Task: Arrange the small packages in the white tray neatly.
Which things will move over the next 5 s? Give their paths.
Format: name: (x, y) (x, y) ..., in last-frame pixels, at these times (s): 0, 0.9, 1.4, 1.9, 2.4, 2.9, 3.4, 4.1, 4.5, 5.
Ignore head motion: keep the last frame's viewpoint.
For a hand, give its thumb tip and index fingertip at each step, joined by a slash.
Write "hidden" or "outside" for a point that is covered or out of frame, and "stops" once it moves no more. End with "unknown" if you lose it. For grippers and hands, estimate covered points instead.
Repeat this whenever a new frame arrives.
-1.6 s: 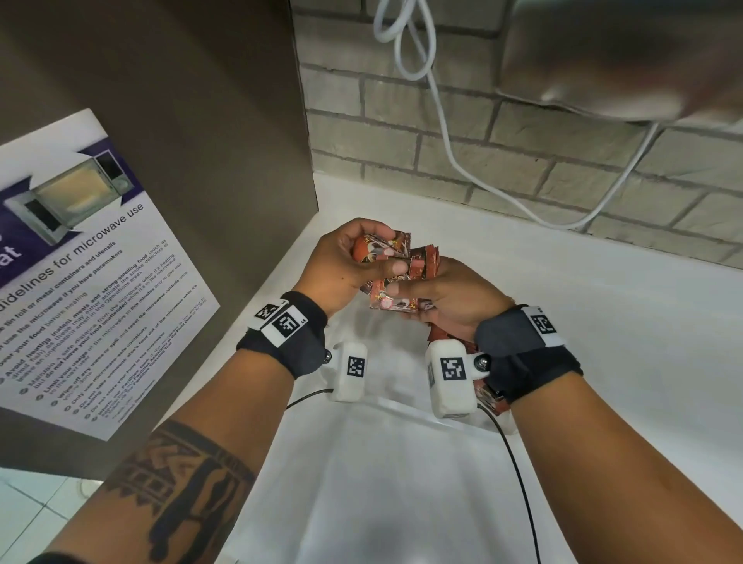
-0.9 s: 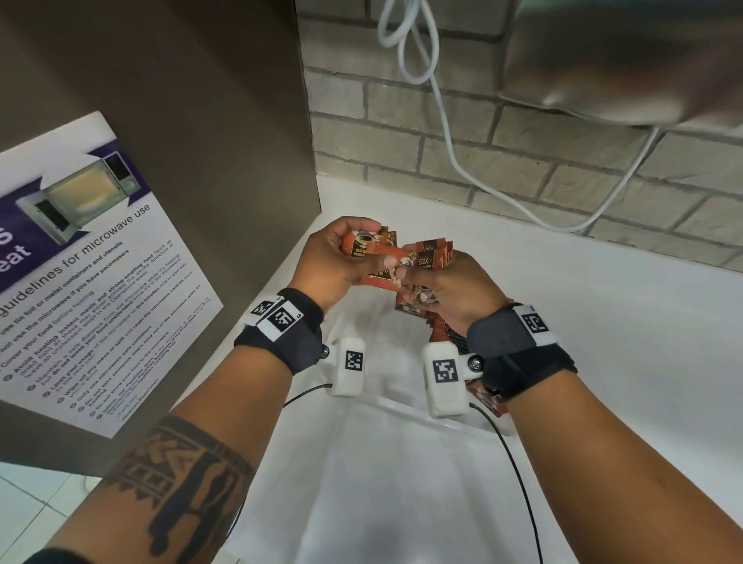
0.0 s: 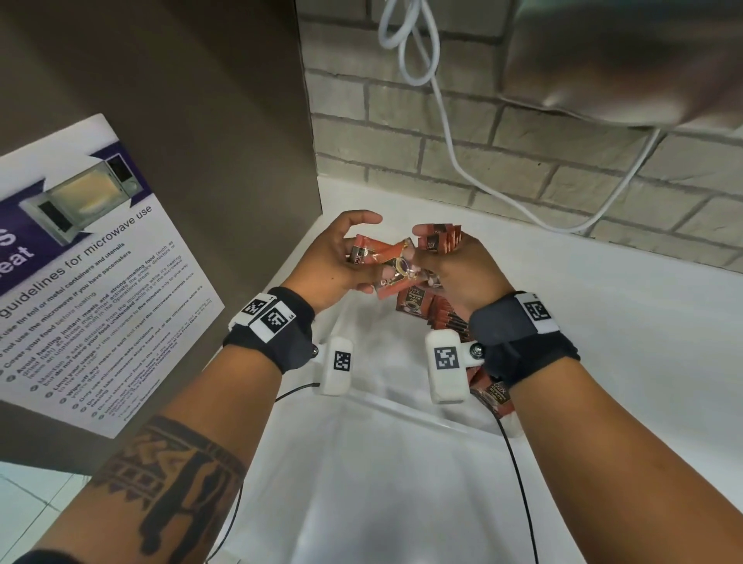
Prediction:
bunch of red-orange sachets: (401, 258) (409, 284) (417, 277) (408, 270) (382, 253) (386, 266) (357, 278) (378, 334) (380, 337) (387, 305)
red-orange sachet: hidden hidden hidden hidden hidden hidden (410, 281) (413, 302) stops
left hand: (390, 271)/(378, 223) (397, 283)/(398, 249) (417, 306)/(438, 246) (405, 301)/(426, 224) (399, 249)/(416, 231) (408, 282)/(416, 256) (392, 287)/(368, 292) (413, 334)/(408, 335) (408, 338)/(404, 340) (406, 323)/(401, 316)
right hand: (405, 253)/(415, 236) (395, 255)/(389, 273) (390, 272)/(387, 270) (395, 263)/(393, 260) (376, 262)/(384, 253) (406, 254)/(410, 236) (423, 269)/(423, 270) (425, 285)/(430, 284) (431, 285)/(428, 286) (417, 286)/(420, 282)

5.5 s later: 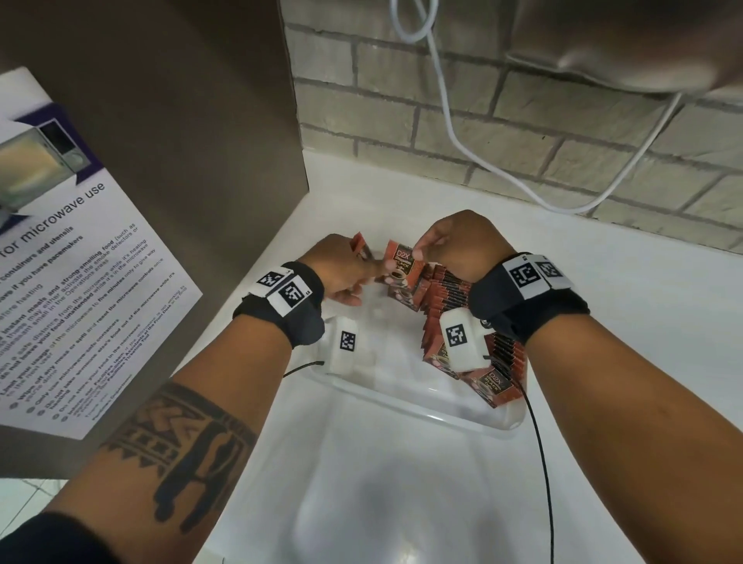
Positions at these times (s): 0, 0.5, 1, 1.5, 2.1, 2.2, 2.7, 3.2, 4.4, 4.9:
bunch of red-orange sachets: (361, 249) (376, 329) (384, 330) (384, 331) (386, 266) (375, 261) (370, 283) (374, 327) (381, 266) (365, 288)
red-orange sachet: (402, 265) (406, 288) (407, 287) (406, 284) hidden hidden hidden hidden hidden hidden
red-orange sachet: hidden hidden hidden hidden hidden (399, 267) (405, 283) (404, 286) hidden hidden
left hand: (395, 264)/(373, 274) (405, 329)/(392, 329) (417, 326)/(397, 330) (409, 327)/(399, 331) (408, 285)/(408, 275) (405, 292)/(409, 274) (388, 309)/(368, 307) (411, 329)/(393, 329) (412, 286)/(413, 277) (379, 319)/(357, 315)
right hand: (414, 252)/(417, 254) (418, 282)/(432, 273) (421, 279)/(420, 277) (435, 268)/(419, 275) (406, 258)/(408, 254) (411, 252)/(411, 252) (425, 268)/(418, 274) (418, 275)/(416, 279) (412, 262)/(416, 259) (423, 257)/(417, 262)

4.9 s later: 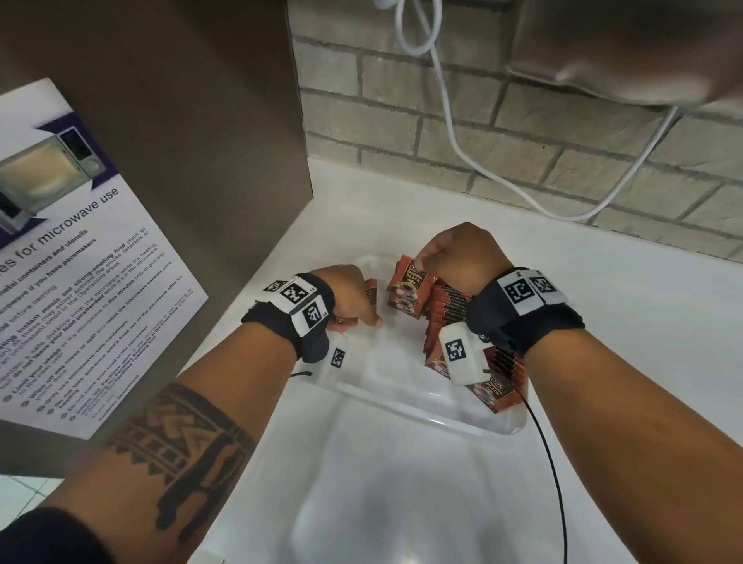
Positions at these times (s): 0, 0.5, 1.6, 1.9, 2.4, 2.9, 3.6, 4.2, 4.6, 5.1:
bunch of red-orange sachets: (368, 293) (375, 336) (385, 297) (380, 270) (357, 263) (378, 336) (380, 337) (379, 317) (385, 277) (374, 275)
red-orange sachet: (410, 283) (406, 299) (411, 298) hidden hidden hidden hidden hidden hidden hidden
red-orange sachet: hidden hidden hidden (398, 270) (407, 281) (408, 299) (407, 297) (414, 300) hidden hidden
red-orange sachet: hidden hidden hidden hidden hidden hidden hidden hidden (406, 279) (407, 295)
left hand: (382, 324)/(359, 319) (400, 337)/(391, 337) (400, 312)/(397, 313) (415, 286)/(408, 283) (375, 295)/(351, 289) (390, 340)/(392, 340) (398, 338)/(396, 340) (403, 321)/(401, 321) (409, 306)/(419, 288) (379, 314)/(363, 304)
right hand: (425, 263)/(419, 267) (418, 282)/(425, 283) (409, 272)/(409, 274) (413, 269)/(415, 266) (427, 261)/(422, 267) (419, 285)/(419, 289) (419, 285)/(412, 289) (413, 272)/(416, 278) (417, 262)/(416, 265) (428, 282)/(417, 289)

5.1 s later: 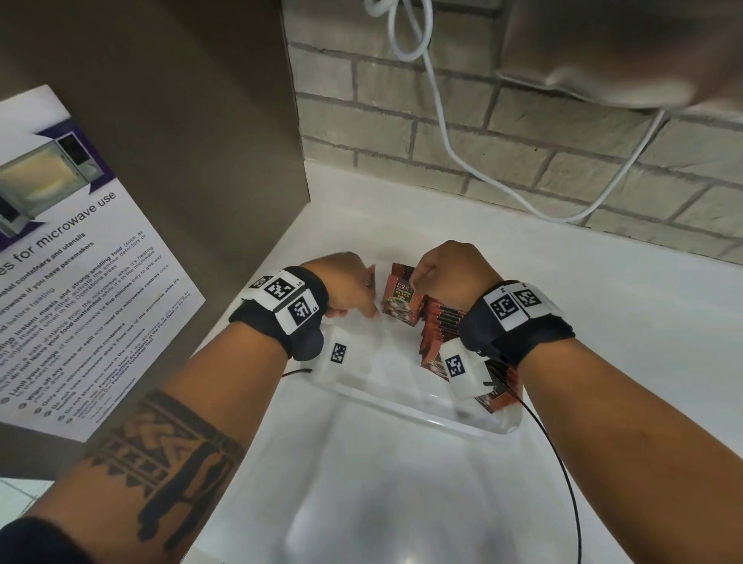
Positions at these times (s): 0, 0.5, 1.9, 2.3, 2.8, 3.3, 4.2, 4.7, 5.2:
bunch of red-orange sachets: (370, 277) (373, 337) (369, 339) (390, 285) (394, 279) (406, 308) stops
left hand: (375, 315)/(360, 305) (400, 339)/(383, 335) (396, 339)/(391, 337) (397, 307)/(402, 297) (406, 302)/(402, 284) (397, 335)/(392, 337) (404, 333)/(397, 336) (392, 310)/(379, 320) (339, 285)/(338, 266)
right hand: (423, 284)/(412, 290) (421, 295)/(419, 299) (421, 296)/(413, 294) (415, 276)/(407, 279) (402, 266)/(406, 268) (407, 298)/(407, 302) (410, 300)/(408, 300) (435, 273)/(434, 276) (530, 329)/(532, 320)

